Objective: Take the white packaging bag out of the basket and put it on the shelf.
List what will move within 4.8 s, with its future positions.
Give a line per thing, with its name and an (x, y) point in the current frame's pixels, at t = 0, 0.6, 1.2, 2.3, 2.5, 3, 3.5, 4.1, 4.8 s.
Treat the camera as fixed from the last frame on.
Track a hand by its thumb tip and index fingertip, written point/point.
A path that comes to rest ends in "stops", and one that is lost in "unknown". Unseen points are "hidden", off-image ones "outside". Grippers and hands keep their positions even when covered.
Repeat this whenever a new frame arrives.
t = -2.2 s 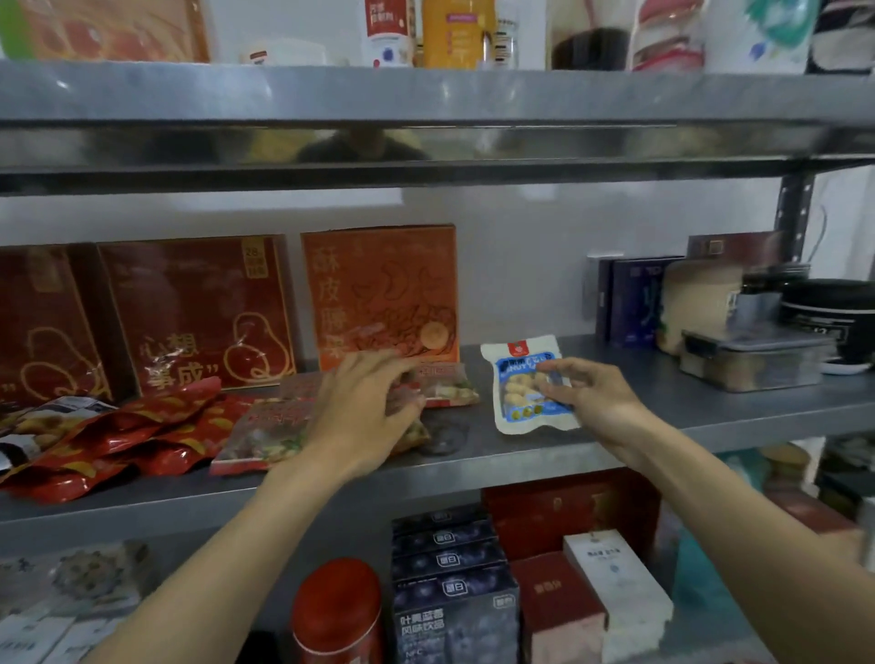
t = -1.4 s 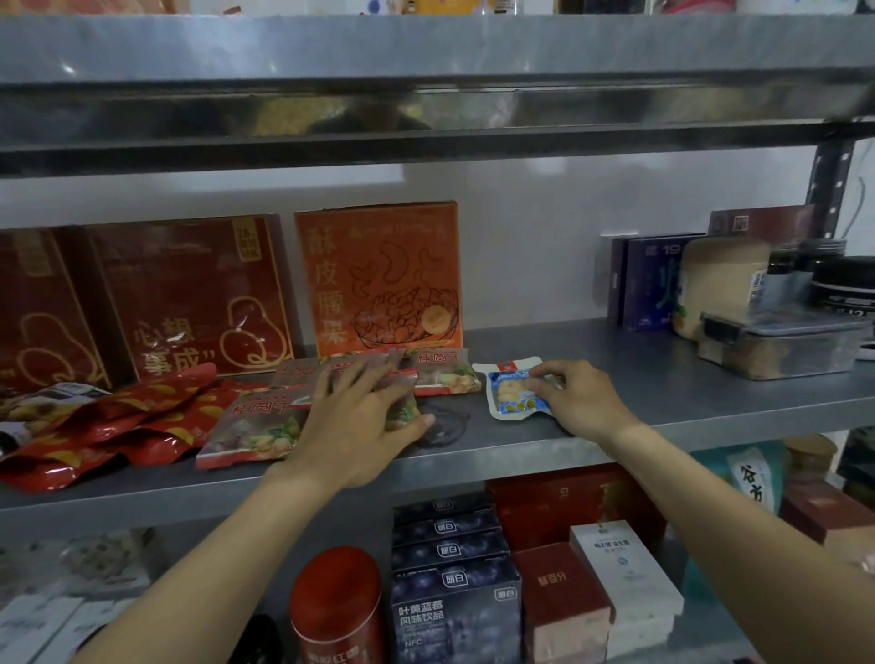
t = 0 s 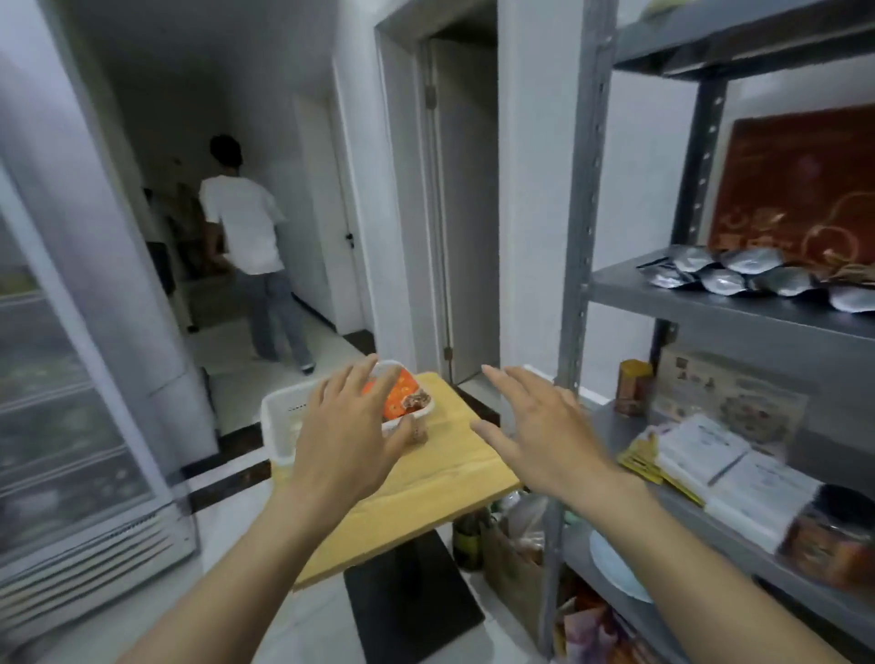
blue and white peanut packet: hidden (312, 441) (312, 441) (336, 399) stops
red and white peanut packet: hidden (326, 437) (326, 437) (320, 443) (324, 451) (326, 459) (320, 450) (321, 447) (325, 443)
left hand: (415, 411)/(398, 366) (302, 397)/(290, 365) (295, 418)/(288, 390) (305, 430)/(304, 410) (309, 441)/(313, 419) (326, 458)/(326, 426) (310, 441)/(316, 439) (305, 411)/(306, 412) (327, 425)/(317, 413)
right hand: (470, 413)/(481, 358) (343, 372)/(350, 345) (319, 405)/(322, 398) (350, 406)/(344, 407) (358, 400)/(350, 397) stops

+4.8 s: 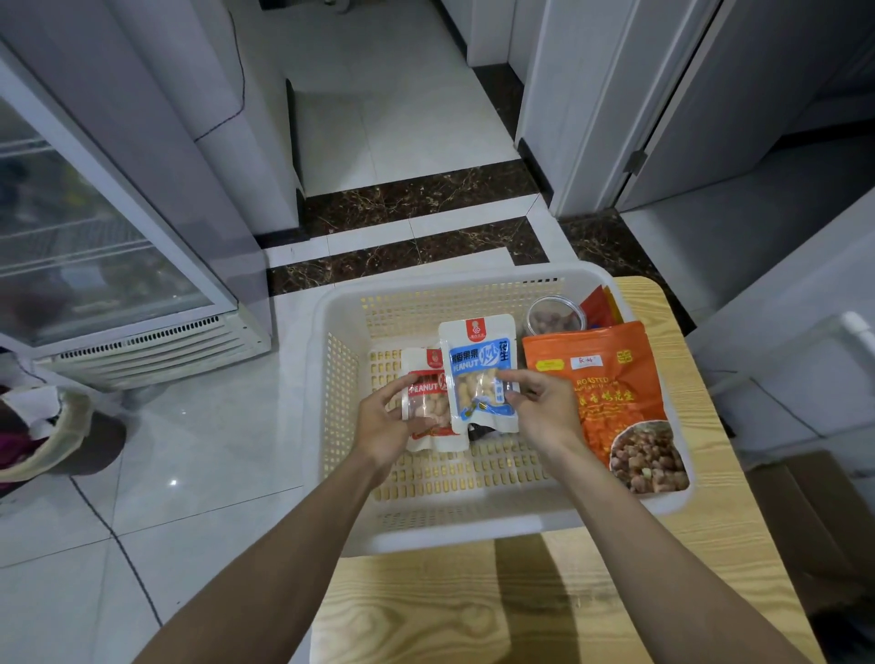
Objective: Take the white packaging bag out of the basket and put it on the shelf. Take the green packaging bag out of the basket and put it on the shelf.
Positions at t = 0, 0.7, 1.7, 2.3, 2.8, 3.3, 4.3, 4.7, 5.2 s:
blue and white peanut packet: (480, 372) (512, 402) hidden hidden hidden hidden hidden hidden hidden
left hand: (440, 426)/(425, 378) (418, 433)/(400, 354) unknown
right hand: (512, 393)/(497, 370) (547, 419)/(531, 397) unknown

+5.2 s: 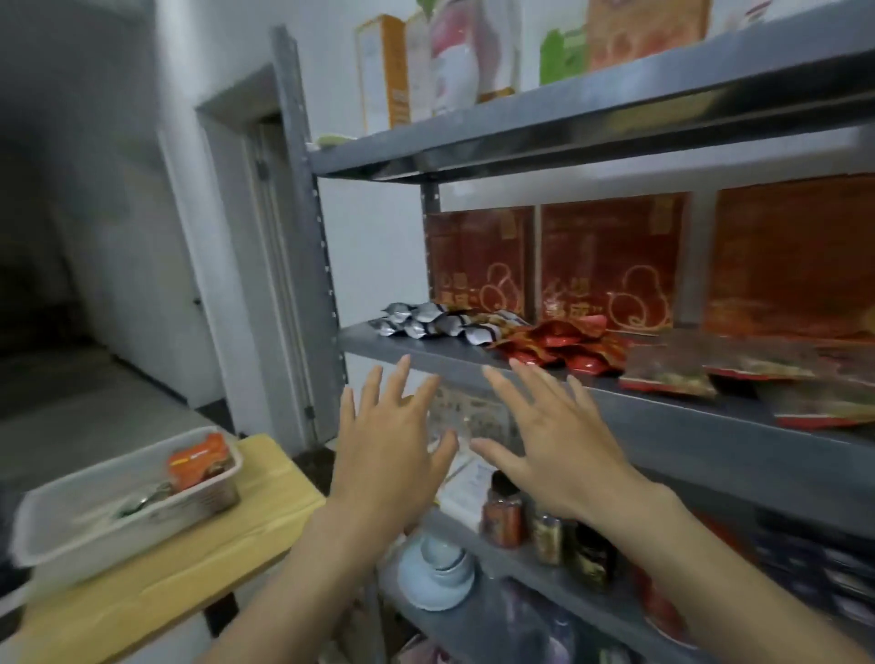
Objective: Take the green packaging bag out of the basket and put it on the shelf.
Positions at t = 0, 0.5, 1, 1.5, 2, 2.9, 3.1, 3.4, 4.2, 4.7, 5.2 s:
green and white peanut packet: (108, 514) (108, 514) (108, 514) (108, 514) (109, 512) (101, 525) (106, 509) (126, 474) (158, 465) stops
left hand: (460, 416)/(438, 358) (81, 499)/(89, 458) (77, 487)/(62, 453) (72, 487)/(60, 468) (87, 506)/(84, 507) (67, 517)/(63, 512) (62, 498)/(64, 489) (80, 478)/(82, 470) (143, 501)/(134, 499) (147, 505)/(134, 504) (144, 500)/(141, 489)
right hand: (468, 432)/(484, 352) (100, 488)/(136, 425) (89, 466)/(111, 429) (83, 472)/(98, 449) (102, 491)/(118, 485) (95, 507)/(109, 499) (88, 488)/(107, 464) (105, 459)/(107, 454) (136, 451)/(138, 444) (143, 453)/(148, 449) (143, 453)/(148, 449)

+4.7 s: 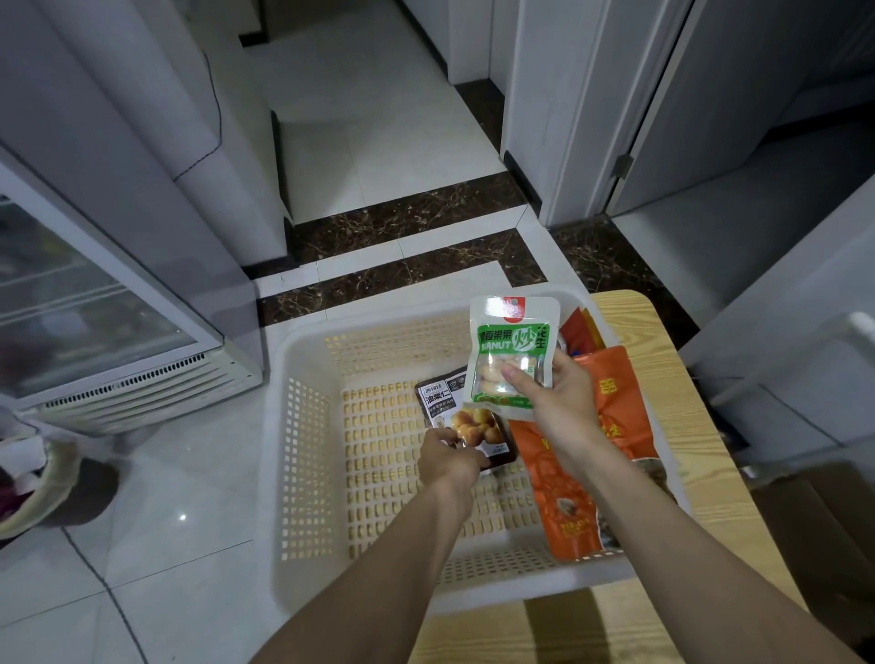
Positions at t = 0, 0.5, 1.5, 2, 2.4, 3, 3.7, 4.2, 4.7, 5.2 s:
dark brown chestnut packet: (465, 419) (463, 410) outside hidden hidden hidden hidden hidden hidden hidden
left hand: (485, 455)/(462, 435) (482, 449)/(478, 416) outside unknown

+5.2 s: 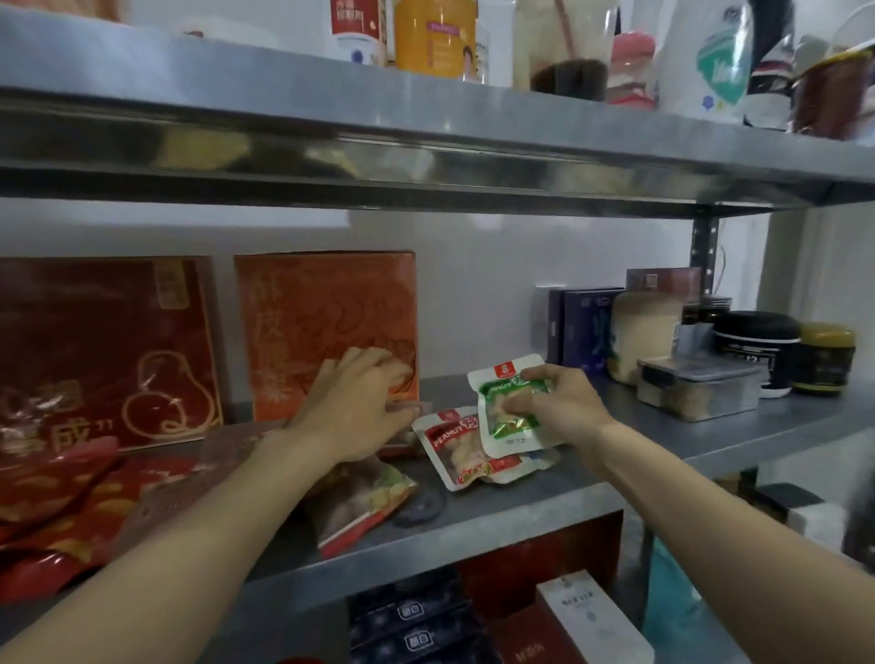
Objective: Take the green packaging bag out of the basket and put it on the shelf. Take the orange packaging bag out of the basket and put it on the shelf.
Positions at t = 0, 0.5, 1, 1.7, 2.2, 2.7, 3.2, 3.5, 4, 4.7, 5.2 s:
green and white peanut packet: (514, 405) (511, 424) (576, 430) hidden hidden hidden hidden hidden hidden hidden hidden
left hand: (422, 398)/(416, 356) (426, 408)/(418, 363) (410, 428)/(384, 382) unknown
right hand: (502, 407)/(516, 379) (505, 399)/(506, 402) (435, 437)/(433, 368) unknown

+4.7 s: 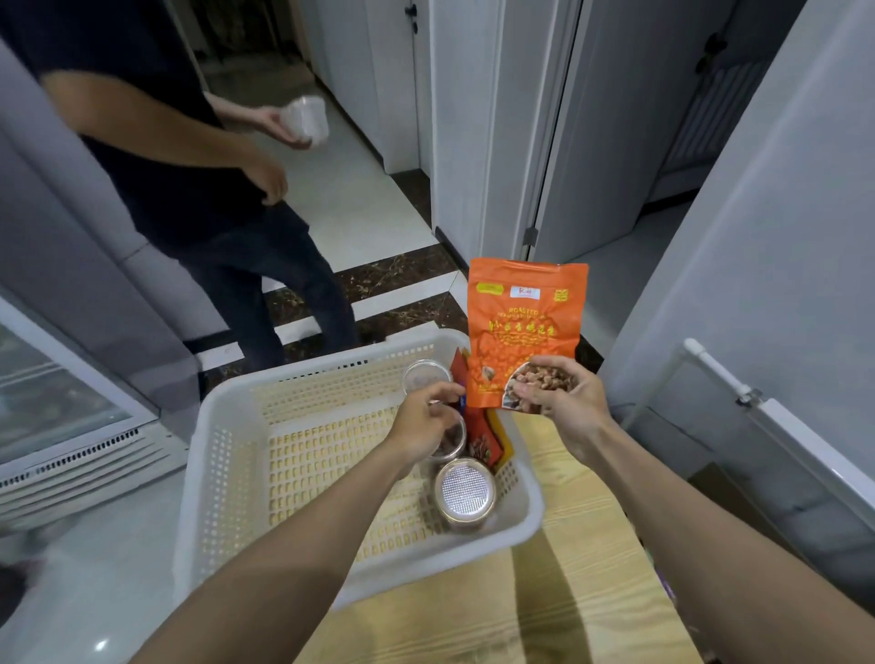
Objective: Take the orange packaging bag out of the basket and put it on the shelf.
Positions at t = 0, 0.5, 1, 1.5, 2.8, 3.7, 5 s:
red macadamia nut bag: (474, 418) (480, 392) (478, 396) (446, 440) hidden hidden hidden
left hand: (451, 416)/(464, 394) (485, 417)/(477, 406) (449, 408)/(467, 403) (419, 432)/(416, 413) unknown

